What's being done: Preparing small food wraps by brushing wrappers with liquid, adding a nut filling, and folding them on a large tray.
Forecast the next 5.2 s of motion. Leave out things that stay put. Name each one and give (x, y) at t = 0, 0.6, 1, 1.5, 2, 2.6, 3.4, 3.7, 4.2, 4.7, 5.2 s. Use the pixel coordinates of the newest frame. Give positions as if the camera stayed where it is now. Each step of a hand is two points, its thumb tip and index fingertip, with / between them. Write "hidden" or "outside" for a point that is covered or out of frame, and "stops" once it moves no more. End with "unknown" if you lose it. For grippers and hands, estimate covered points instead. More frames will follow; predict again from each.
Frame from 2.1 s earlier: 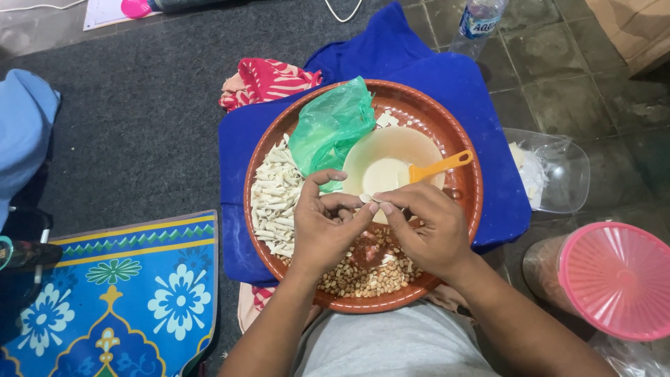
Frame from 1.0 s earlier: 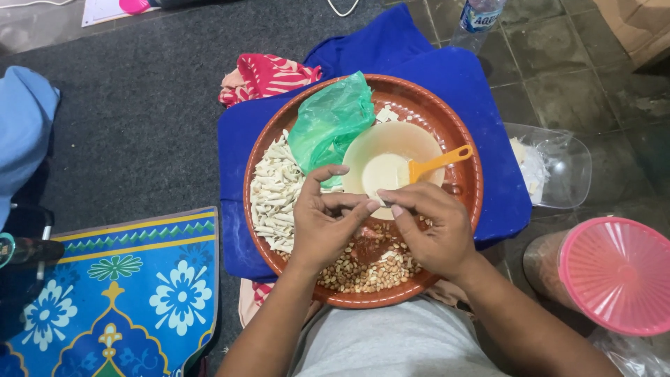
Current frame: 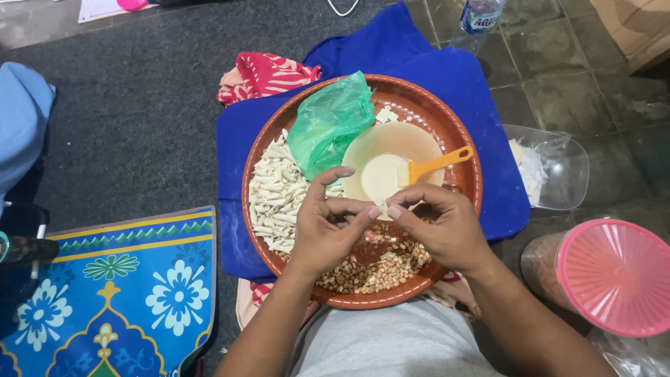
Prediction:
small white rolled wrapper: (382, 208) (384, 207) (383, 210) (382, 210) (378, 212) (374, 212) (242, 208) (242, 192) hidden hidden hidden
left hand: (374, 213)/(350, 173) (375, 216)/(353, 181) (375, 217)/(352, 182) (377, 221)/(353, 184) (380, 222)/(356, 184) (379, 219)/(353, 184) (254, 214)/(223, 184) (250, 194)/(239, 163) (259, 180)/(263, 146) (258, 188)/(259, 163) (286, 221)/(283, 218)
right hand: (392, 213)/(392, 206) (394, 212)/(394, 204) (391, 213)/(389, 206) (390, 216)/(387, 207) (392, 216)/(388, 211) (394, 219)/(386, 212) (398, 220)/(392, 217) (395, 228)/(390, 224) (399, 232)/(391, 228) (371, 275)/(364, 266) (349, 288)/(333, 281)

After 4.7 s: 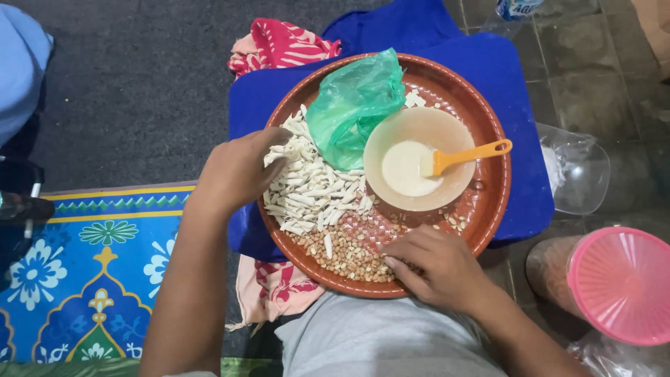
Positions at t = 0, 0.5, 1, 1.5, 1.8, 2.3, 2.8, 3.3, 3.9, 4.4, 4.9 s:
small white square wrapper: hidden hidden hidden hidden hidden hidden hidden (337, 131) (393, 181) (356, 203) (354, 240)
green plastic bag: (353, 107) (353, 107) (353, 107) (360, 114) (358, 108) (328, 119) (332, 119) (332, 118) (354, 110) stops
left hand: (281, 164)/(283, 138) (310, 201)/(308, 198) (327, 229)/(325, 219) (367, 125)/(358, 111) (338, 110)/(333, 105) (296, 142)/(292, 139) (296, 145)/(294, 137) (299, 138)/(298, 126) (388, 203)/(386, 173) (360, 214)/(371, 215) (354, 250)/(359, 236)
right hand: (393, 263)/(386, 254) (366, 274)/(350, 266) (384, 262)/(380, 258) (406, 244)/(391, 230) (411, 189)/(395, 171) (340, 128)/(342, 122) (330, 103)/(334, 100) (355, 130)/(362, 129) (409, 189)/(404, 171) (385, 277)/(370, 259) (392, 265)/(389, 258)

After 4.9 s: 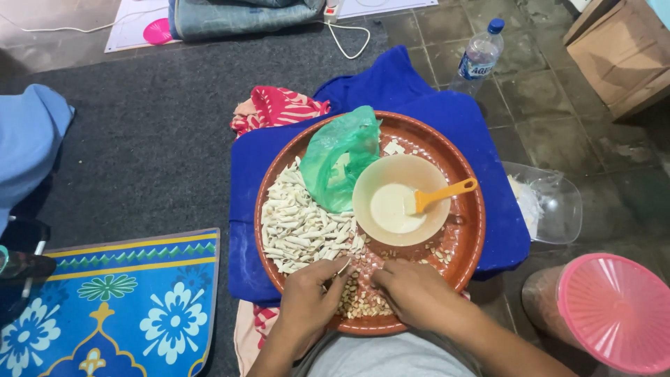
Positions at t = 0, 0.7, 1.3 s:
small white square wrapper: (344, 266) (363, 271) (342, 263)
right hand: (382, 290)/(379, 284) (373, 281)/(373, 285) (380, 261)/(376, 252)

